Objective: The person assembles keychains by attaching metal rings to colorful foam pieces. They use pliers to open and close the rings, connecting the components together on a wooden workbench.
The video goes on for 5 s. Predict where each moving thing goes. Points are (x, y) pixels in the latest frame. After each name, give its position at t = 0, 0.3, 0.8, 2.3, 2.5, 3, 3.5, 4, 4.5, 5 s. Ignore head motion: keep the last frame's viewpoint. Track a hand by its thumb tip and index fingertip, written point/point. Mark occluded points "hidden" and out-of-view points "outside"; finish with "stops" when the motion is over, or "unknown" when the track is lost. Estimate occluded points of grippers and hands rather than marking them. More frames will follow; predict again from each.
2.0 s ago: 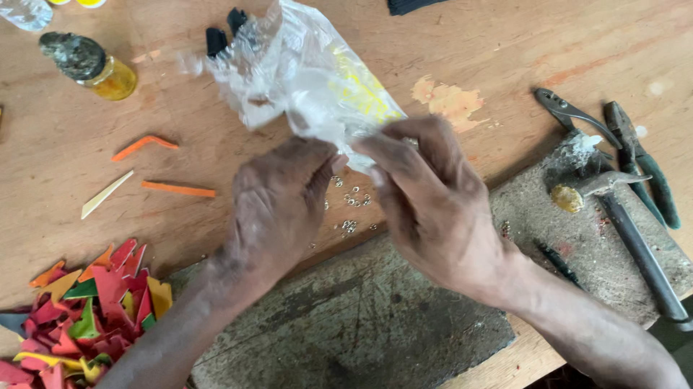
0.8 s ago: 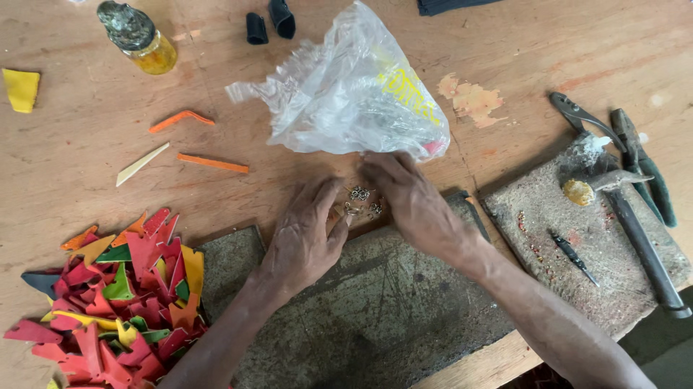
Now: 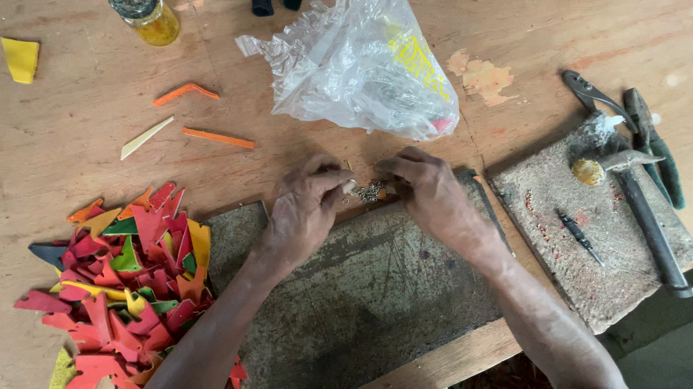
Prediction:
bunch of small metal jump rings: (368, 192) (369, 194) (368, 197) (387, 248) (378, 280) stops
metal key ring with chain: (349, 188) hidden hidden (357, 279) (359, 285) (348, 276) stops
left hand: (348, 185)/(350, 179) (327, 198)/(346, 184) (315, 190)/(323, 182) (354, 279)/(362, 277) (358, 287)/(361, 270) (334, 211)/(343, 187) (335, 191)/(340, 183) (335, 183)/(340, 184) (346, 210)/(364, 202) (330, 217)/(343, 220)
right hand: (395, 182)/(380, 169) (384, 189)/(386, 172) (384, 192)/(384, 187) (388, 245)/(380, 250) (383, 272)/(378, 271) (375, 187)/(371, 182) (367, 189)/(360, 175) (360, 174)/(350, 175) (391, 273)/(383, 275) (386, 280)/(379, 276)

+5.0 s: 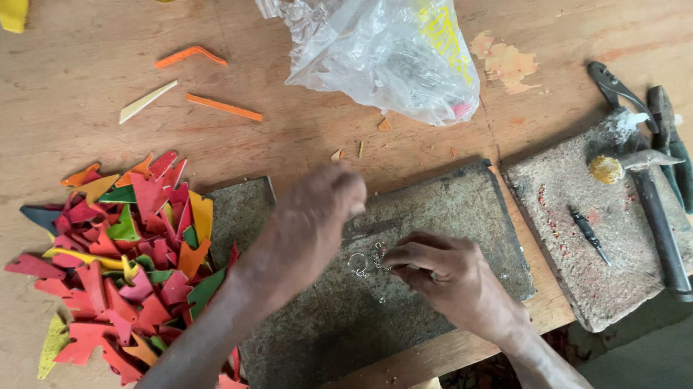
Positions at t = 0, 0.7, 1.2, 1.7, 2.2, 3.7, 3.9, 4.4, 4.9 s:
clear plastic bag with yellow print: (387, 59) (387, 59) (421, 108) (424, 118) (421, 138) (390, 174) (394, 179) (402, 177) (401, 167)
left hand: (340, 202)/(354, 206) (366, 222)/(371, 206) (423, 237)/(447, 212) (444, 236)/(457, 209) (410, 187)/(410, 144) (361, 185)/(342, 153) (376, 175)/(355, 153) (366, 184)/(369, 181) (388, 218)/(376, 132)
right hand: (395, 271)/(387, 266) (384, 282)/(371, 268) (455, 147)/(478, 122) (464, 161)/(450, 155) (479, 164)/(466, 153) (453, 170)/(457, 155) (437, 180)/(427, 173) (454, 149)/(452, 143) (450, 176)/(466, 156)

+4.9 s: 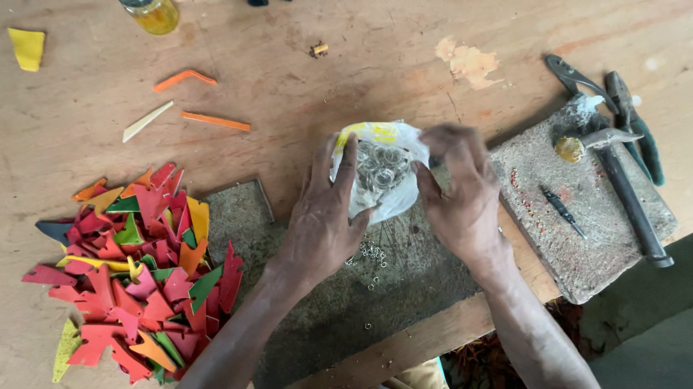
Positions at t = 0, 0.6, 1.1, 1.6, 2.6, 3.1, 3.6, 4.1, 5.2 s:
clear plastic bag with yellow print: (379, 170) (377, 175) (382, 174) (391, 178) (394, 184) (393, 182) (392, 180) (392, 178) (406, 166)
left hand: (370, 216)/(348, 137) (363, 224)/(340, 143) (371, 218)/(346, 144) (379, 216)/(350, 151) (352, 186)/(348, 164) (364, 181)/(355, 149) (352, 185)/(350, 159) (355, 177)/(354, 156) (388, 143)/(390, 144)
right hand: (419, 171)/(426, 150) (405, 159)/(398, 162) (454, 147)/(446, 148) (430, 176)/(427, 178) (394, 141)/(380, 147) (388, 128)/(361, 142) (385, 137)/(372, 139) (389, 135)/(374, 139) (420, 164)/(410, 162)

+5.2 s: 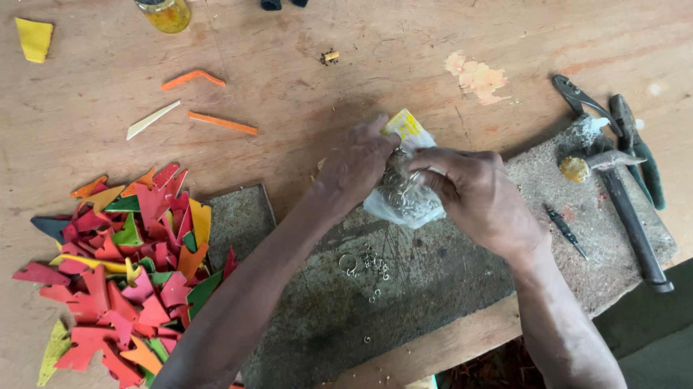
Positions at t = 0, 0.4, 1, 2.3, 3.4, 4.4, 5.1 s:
bunch of metal key rings: (412, 176) (407, 201) (316, 268) (313, 286) stops
bunch of metal key rings: hidden hidden hidden hidden (398, 151) (312, 282) (312, 288)
left hand: (387, 149)/(389, 150) (358, 190)/(367, 185) (291, 277)/(292, 266) (376, 158)/(373, 145) (373, 163)/(374, 156) (300, 287)/(300, 272) (297, 308)/(295, 299)
right hand: (421, 175)/(411, 172) (418, 186)/(410, 185) (320, 267)/(312, 259) (411, 140)/(385, 138) (393, 139)/(391, 141) (320, 284)/(311, 280) (319, 285)/(305, 285)

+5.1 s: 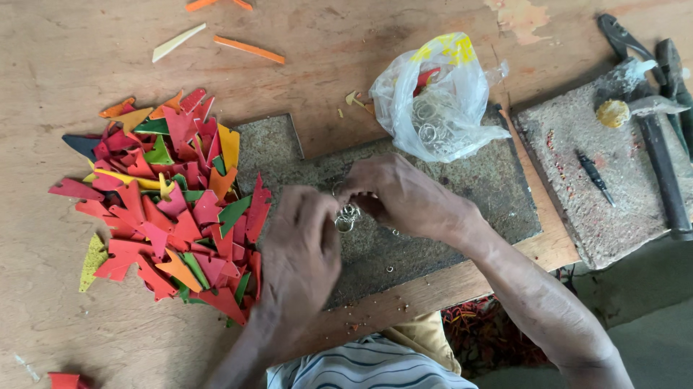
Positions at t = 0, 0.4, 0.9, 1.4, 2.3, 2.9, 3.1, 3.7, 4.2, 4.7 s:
gray slip-joint pliers: (628, 42) (628, 42) (628, 42) (628, 42) (628, 42) (630, 22) (624, 18) (642, 19) (494, 200) (407, 242)
green-handled pliers: (678, 90) (678, 90) (678, 90) (678, 90) (678, 90) (669, 68) outside outside (509, 192) (434, 213)
bunch of small metal jump rings: (399, 205) (399, 205) (399, 205) (400, 215) hidden hidden hidden hidden hidden (399, 224)
bunch of metal key rings: (345, 219) (338, 211) (348, 212) (354, 206) hidden hidden hidden hidden (326, 226) (326, 226)
bunch of metal key rings: (346, 203) (345, 197) (343, 196) (350, 191) hidden hidden hidden hidden (332, 208) (332, 208)
left hand: (332, 221)/(332, 209) (397, 267)/(376, 245) (402, 259)/(370, 196) (398, 248)/(369, 181) (585, 179)/(607, 128) (612, 51)/(681, 31) (609, 44)/(664, 35) (643, 36)/(662, 39) (486, 212)/(531, 201) (418, 277)/(430, 270)
right hand: (354, 201)/(341, 198) (395, 190)/(377, 189) (419, 195)/(379, 179) (426, 227)/(396, 205) (630, 129)/(635, 95) outside (692, 38)/outside outside (527, 208)/(535, 150) (445, 217)/(435, 177)

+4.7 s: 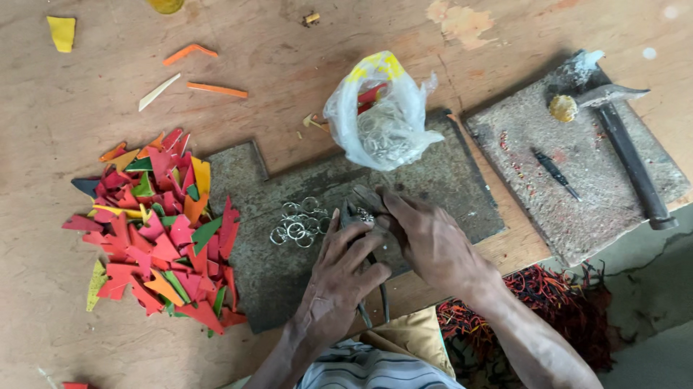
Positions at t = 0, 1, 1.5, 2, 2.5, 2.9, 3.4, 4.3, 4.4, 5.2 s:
clear plastic bag with yellow print: (379, 113) (393, 102) stops
gray slip-joint pliers: (360, 249) (359, 243) (281, 222) (260, 213) (250, 165) stops
green-handled pliers: (395, 221) (407, 181) (415, 186) stops
red foam piece: (228, 227) (228, 227) (228, 227) (228, 227) (228, 227) (228, 227) (228, 227) (228, 227) (224, 235) (241, 243)
left hand: (371, 280)/(381, 273) (369, 266)/(379, 266) (304, 256)/(288, 223) (247, 196)/(227, 156) (246, 191)/(233, 141) (255, 183)/(238, 148) (257, 186)/(243, 152) (203, 240)/(200, 227) (212, 249)/(190, 221) (228, 246)/(230, 233)
right hand: (394, 224)/(382, 189) (372, 170)/(381, 148) (301, 300)/(298, 200) (270, 230)/(247, 187) (284, 182)/(262, 167) (300, 168)/(266, 156) (299, 174)/(259, 160) (274, 161)/(264, 148) (272, 159)/(262, 148) (324, 215)/(318, 213)

